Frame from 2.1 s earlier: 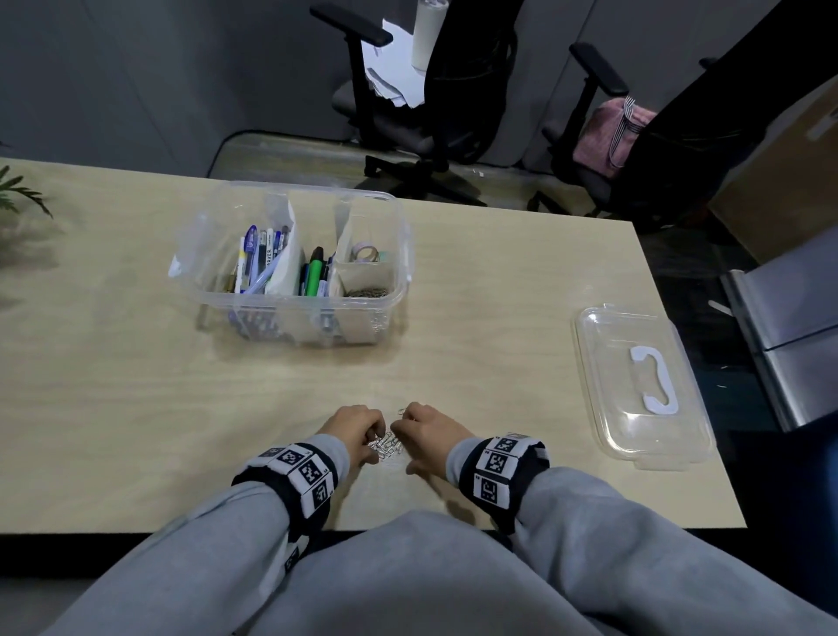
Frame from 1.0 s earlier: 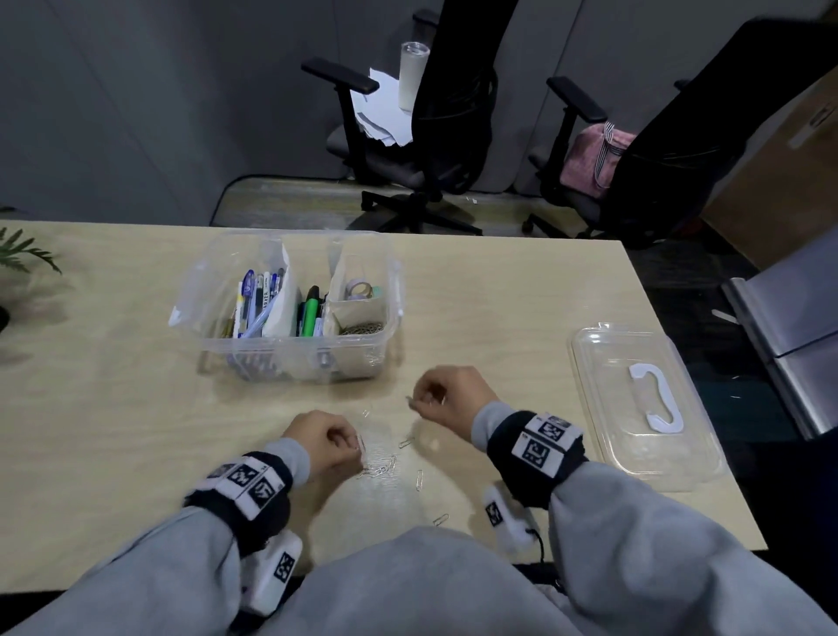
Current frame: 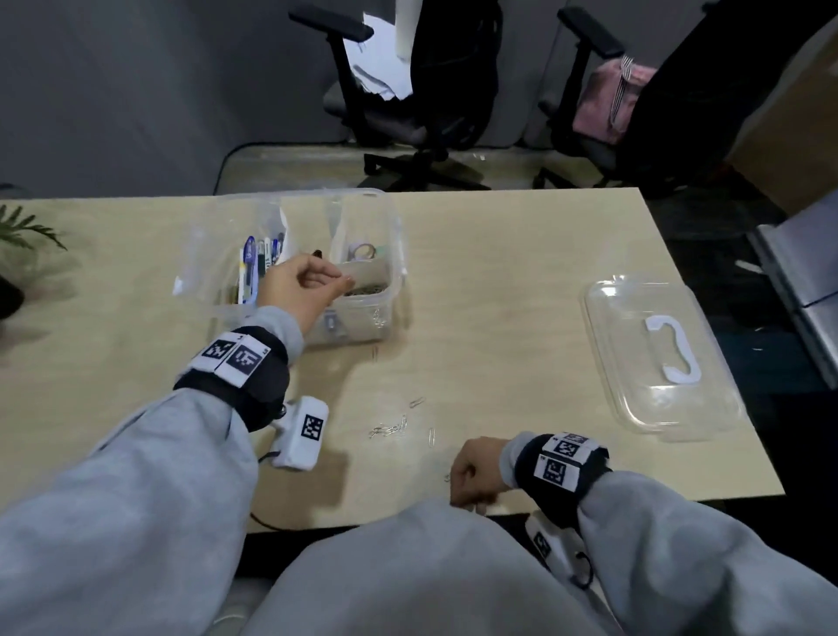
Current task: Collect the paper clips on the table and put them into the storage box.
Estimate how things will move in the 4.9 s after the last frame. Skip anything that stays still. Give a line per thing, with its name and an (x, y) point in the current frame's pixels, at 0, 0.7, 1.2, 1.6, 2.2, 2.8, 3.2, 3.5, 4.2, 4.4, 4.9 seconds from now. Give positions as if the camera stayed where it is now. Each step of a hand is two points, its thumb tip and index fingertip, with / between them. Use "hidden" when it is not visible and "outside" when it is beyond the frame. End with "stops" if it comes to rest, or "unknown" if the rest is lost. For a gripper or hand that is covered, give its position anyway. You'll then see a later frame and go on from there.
bunch of silver paper clips: (390, 428) (390, 428) (390, 428) (390, 428) (390, 428) (390, 428) (390, 428) (406, 430) (395, 439) (396, 441) (364, 289)
left hand: (351, 280)/(338, 274) (361, 449)/(348, 420) (361, 419)/(354, 391) (391, 433)/(390, 383) (330, 438)/(330, 420) (357, 433)/(358, 410) (388, 433)/(386, 410) (385, 422)/(385, 409) (363, 427)/(378, 433) (369, 434)/(375, 440) (368, 338)/(370, 334)
right hand: (456, 498)/(462, 504) (420, 419)/(416, 393) (410, 395)/(375, 359) (426, 425)/(417, 372) (390, 448)/(372, 430) (404, 423)/(393, 427) (431, 407)/(425, 406) (426, 425)/(417, 421) (419, 433)/(411, 434) (418, 435)/(411, 433) (407, 301)/(400, 298)

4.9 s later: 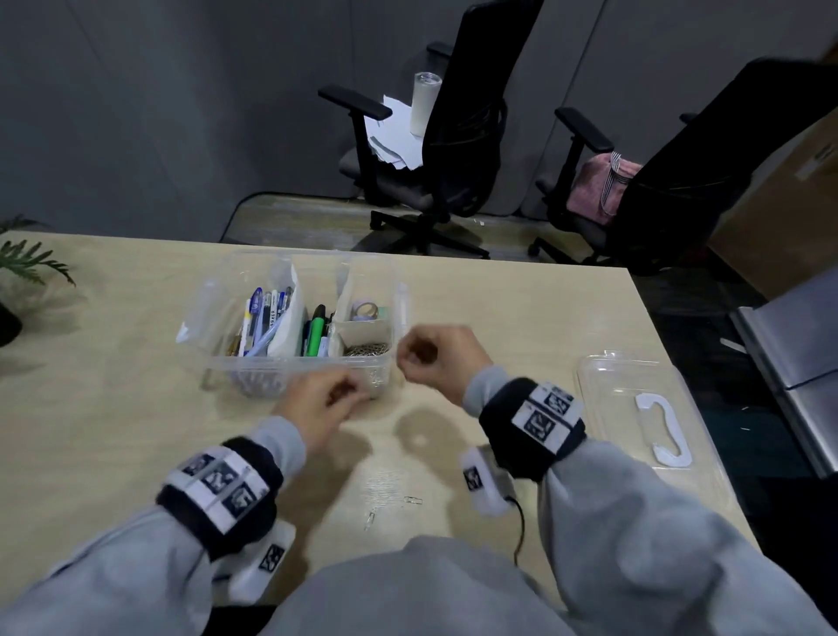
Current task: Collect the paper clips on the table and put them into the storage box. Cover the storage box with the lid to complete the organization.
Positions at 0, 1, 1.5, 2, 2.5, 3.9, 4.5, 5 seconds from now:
clear plastic lid with white handle: (653, 430) (653, 430) (653, 430) (653, 430) (653, 430) (653, 430) (581, 421) (547, 374)
left hand: (366, 400)/(369, 398) (371, 529)/(380, 493) (368, 522)/(372, 522) (362, 516)/(371, 496) (365, 532)/(362, 527) (353, 341)/(357, 339) (429, 366)/(406, 384) (406, 349)/(413, 354)
right hand: (407, 367)/(401, 363) (416, 505)/(411, 490) (429, 526)/(428, 516) (370, 349)/(375, 359) (364, 391)/(366, 350) (511, 430)/(516, 388) (523, 449)/(520, 421) (528, 404)/(545, 394)

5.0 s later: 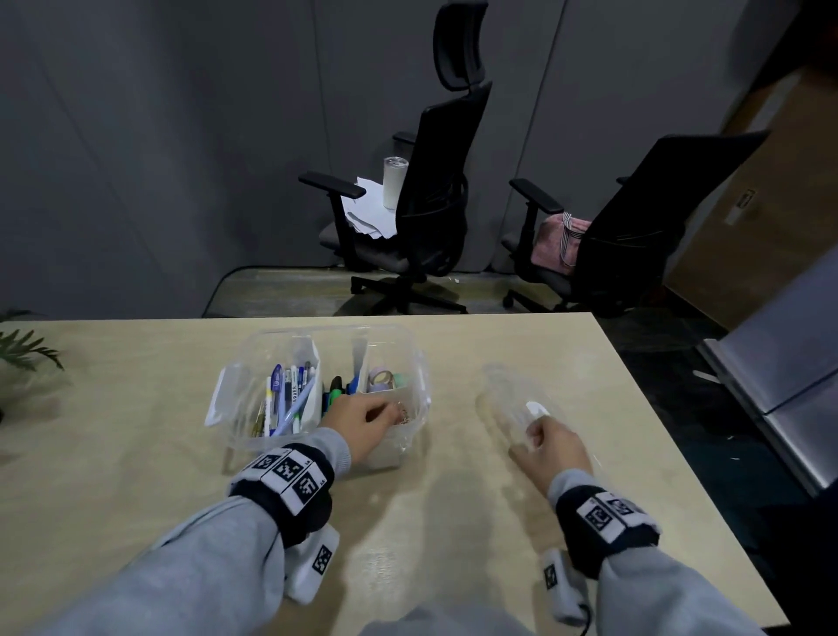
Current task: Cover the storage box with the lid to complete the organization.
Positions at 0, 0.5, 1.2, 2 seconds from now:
clear plastic lid with white handle: (530, 417) (365, 328) (331, 372) (417, 385)
clear storage box with stationery: (325, 399) (325, 399) (329, 394) (420, 404)
left hand: (395, 403)/(402, 408) (226, 364)/(239, 351) (249, 386)/(223, 368) (345, 398)/(317, 413)
right hand: (516, 447)/(530, 436) (392, 383)/(389, 368) (404, 379)/(425, 347) (494, 390)/(506, 410)

